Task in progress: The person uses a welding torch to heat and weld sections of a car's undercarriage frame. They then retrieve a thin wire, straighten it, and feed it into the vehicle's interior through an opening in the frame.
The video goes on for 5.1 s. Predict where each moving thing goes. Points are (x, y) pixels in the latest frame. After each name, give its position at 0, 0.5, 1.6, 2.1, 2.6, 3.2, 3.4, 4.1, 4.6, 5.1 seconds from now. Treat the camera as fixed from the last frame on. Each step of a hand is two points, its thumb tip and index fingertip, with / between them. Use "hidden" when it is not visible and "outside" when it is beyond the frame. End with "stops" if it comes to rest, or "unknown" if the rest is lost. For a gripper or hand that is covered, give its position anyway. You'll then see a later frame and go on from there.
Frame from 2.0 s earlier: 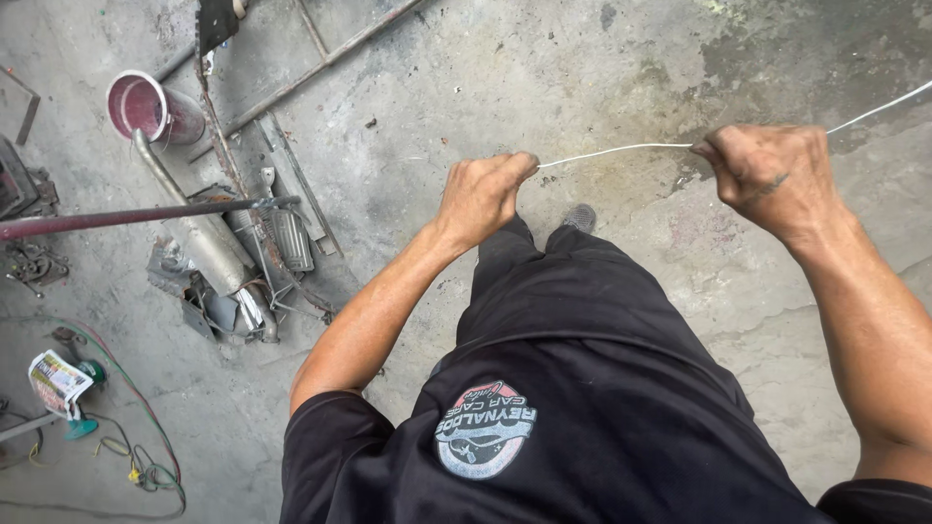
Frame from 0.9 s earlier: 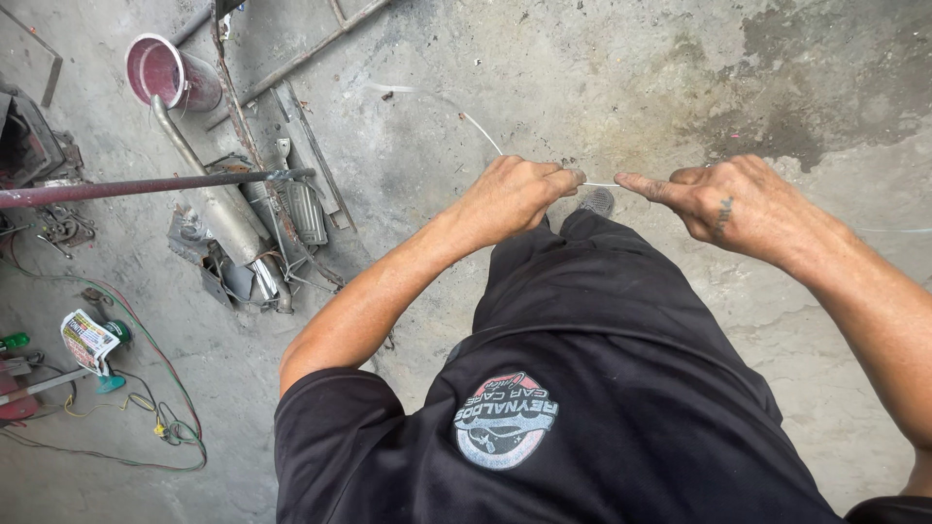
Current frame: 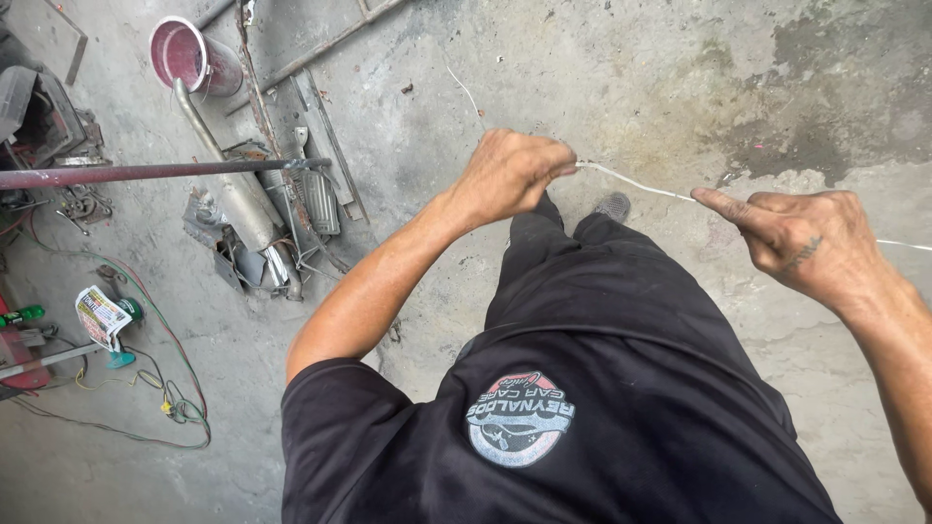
thin metal wire: (648, 189) (625, 194) (637, 201) (630, 191) (641, 192) (804, 188) (769, 154) (807, 152) (769, 161) (723, 155)
left hand: (563, 171)/(562, 177) (589, 198)/(593, 195) (559, 191)/(569, 193) (559, 184)/(561, 196) (539, 180)/(537, 197) (548, 193)/(568, 171) (561, 168)/(574, 157) (559, 150)/(568, 146) (501, 168)/(502, 167) (455, 165)/(458, 165)
right hand: (766, 214)/(701, 199) (664, 216)/(617, 199) (679, 224)/(642, 197) (666, 214)/(638, 198) (688, 198)/(656, 191) (674, 200)/(629, 178) (647, 168)/(619, 156) (703, 147)/(674, 147) (778, 172)/(786, 173) (853, 157)/(864, 152)

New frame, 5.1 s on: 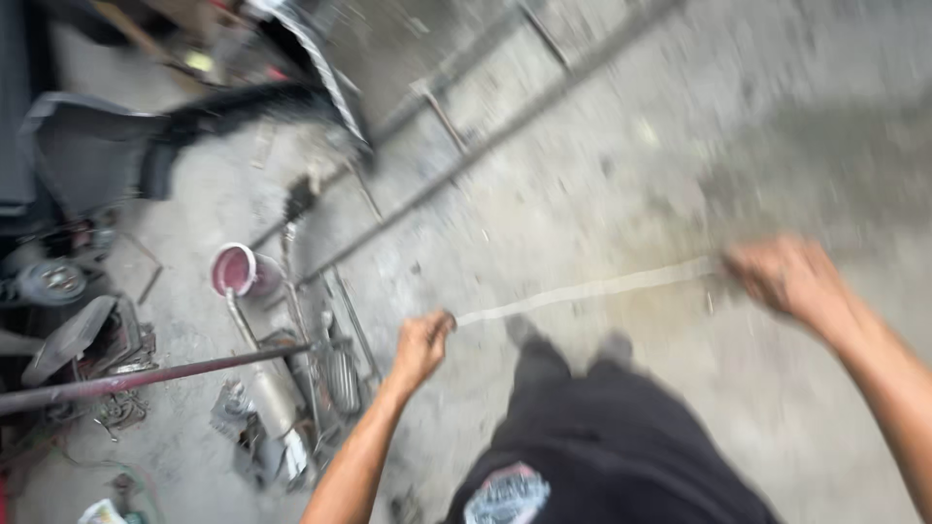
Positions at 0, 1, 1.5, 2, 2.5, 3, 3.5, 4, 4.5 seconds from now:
thin metal wire: (641, 279) (404, 288) (375, 175) (194, 82) outside outside outside outside outside
left hand: (444, 321)/(447, 321) (450, 228)/(458, 219) (353, 155)/(354, 144) (200, 61)/(233, 24) outside outside outside outside outside
right hand: (738, 264)/(742, 259) (472, 172)/(455, 150) outside outside outside outside outside outside outside

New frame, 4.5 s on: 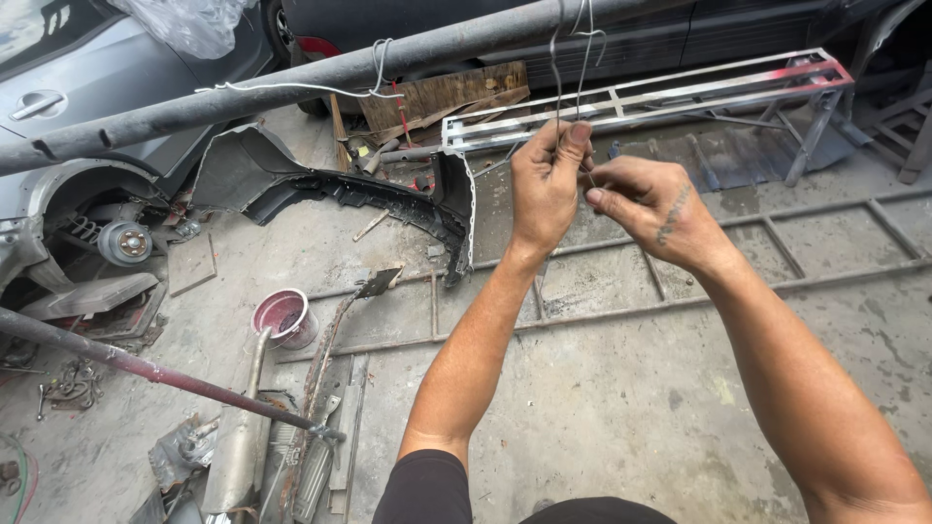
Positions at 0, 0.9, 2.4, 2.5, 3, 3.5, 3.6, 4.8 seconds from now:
thin metal wire: (556, 146) (559, 173) (582, 122) (574, 121) (556, 122) (534, 157) (535, 153) hidden
thin metal wire: (587, 51) (611, 39) outside (631, 1) (618, 3) (603, 9) (604, 5) hidden
left hand: (582, 131)/(590, 160) (560, 124)/(581, 121) (596, 106)/(607, 104) (598, 114)/(607, 113) (578, 123)/(587, 131) (572, 149)/(585, 161) (572, 149)/(584, 161) (549, 257)/(553, 262)
right hand: (595, 182)/(589, 165) (593, 110)/(599, 112) (586, 73)/(593, 71) (585, 75)/(593, 74) outside outside (693, 10)/(667, 1) outside

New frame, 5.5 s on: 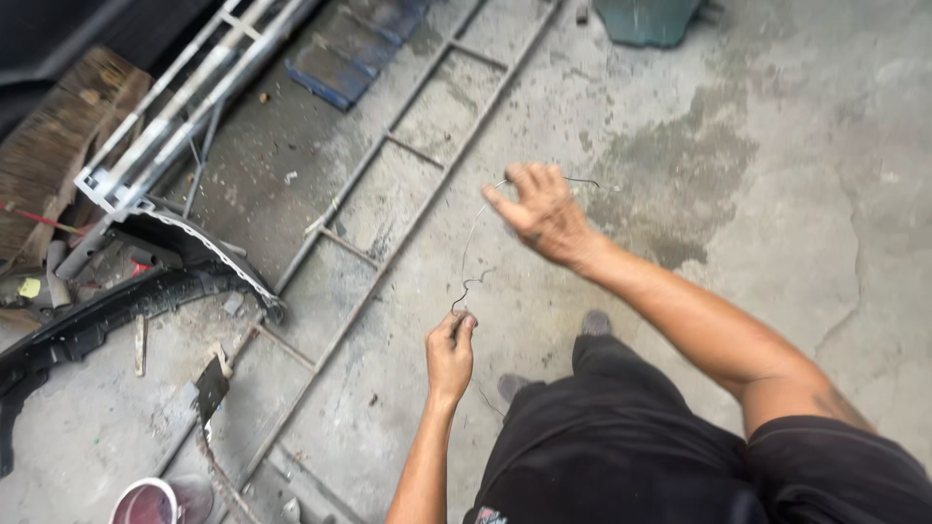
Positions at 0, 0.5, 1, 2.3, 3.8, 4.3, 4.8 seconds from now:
thin metal wire: (460, 303) (553, 274) (583, 139) outside outside outside outside
thin metal wire: (561, 179) (663, 234) (753, 145) outside (774, 348) outside outside
left hand: (467, 320)/(469, 322) (548, 280)/(544, 279) (595, 107)/(597, 104) outside outside outside outside
right hand: (513, 206)/(490, 188) (704, 239)/(667, 233) (775, 162)/(756, 153) (786, 12)/(771, 4) (750, 314)/(736, 332) outside outside

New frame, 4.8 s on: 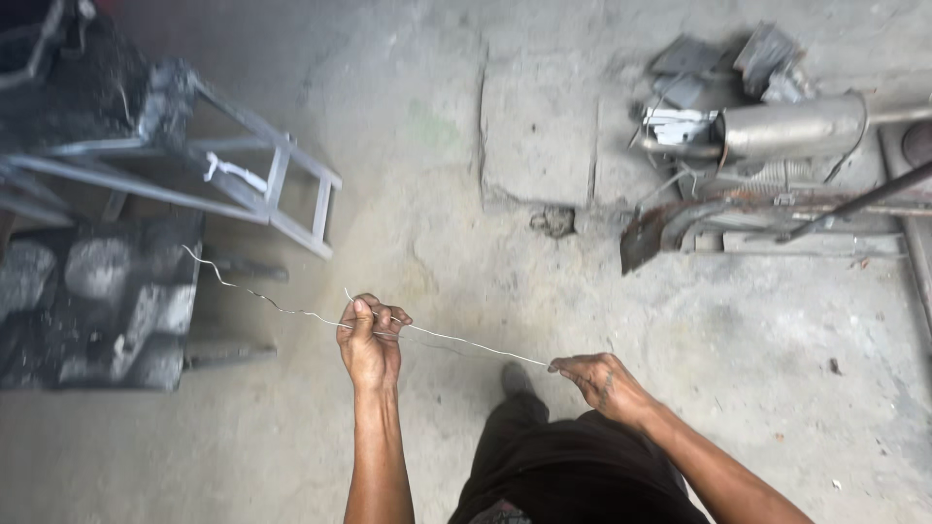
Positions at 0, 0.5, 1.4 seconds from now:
thin metal wire: (338, 323) (410, 56) hidden
left hand: (356, 292)/(378, 297) (391, 30)/(412, 26) outside
right hand: (564, 370)/(550, 362) (594, 139)/(590, 141) outside

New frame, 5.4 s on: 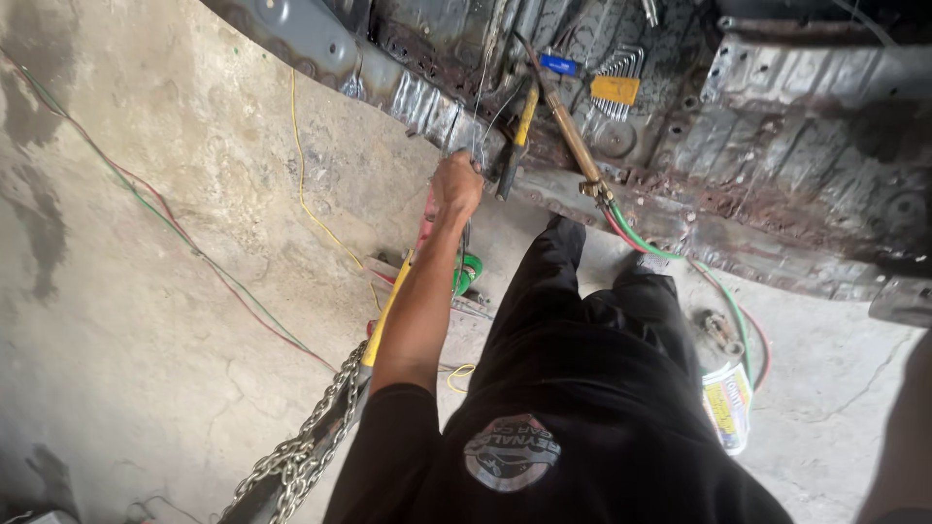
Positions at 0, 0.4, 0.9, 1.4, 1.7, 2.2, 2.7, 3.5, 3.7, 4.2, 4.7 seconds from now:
thin metal wire: (473, 131) (489, 105) hidden hidden hidden hidden hidden hidden hidden hidden hidden
thin metal wire: hidden (875, 123) (805, 273) (899, 301) (892, 326) outside (903, 372) (854, 353) (900, 364) outside outside
left hand: (479, 161)/(471, 163) (495, 122)/(488, 99) (817, 76)/(815, 65) (915, 287)/(918, 295) (893, 267)/outside (870, 309)/(900, 303) outside outside outside (926, 358)/outside outside
right hand: (875, 46)/(896, 20) (895, 229)/(913, 208) (836, 473)/(838, 458) (895, 343)/(898, 317) (895, 373)/(903, 351) outside (862, 389)/(876, 366) (837, 376)/(840, 351) (876, 378)/(881, 353) outside outside

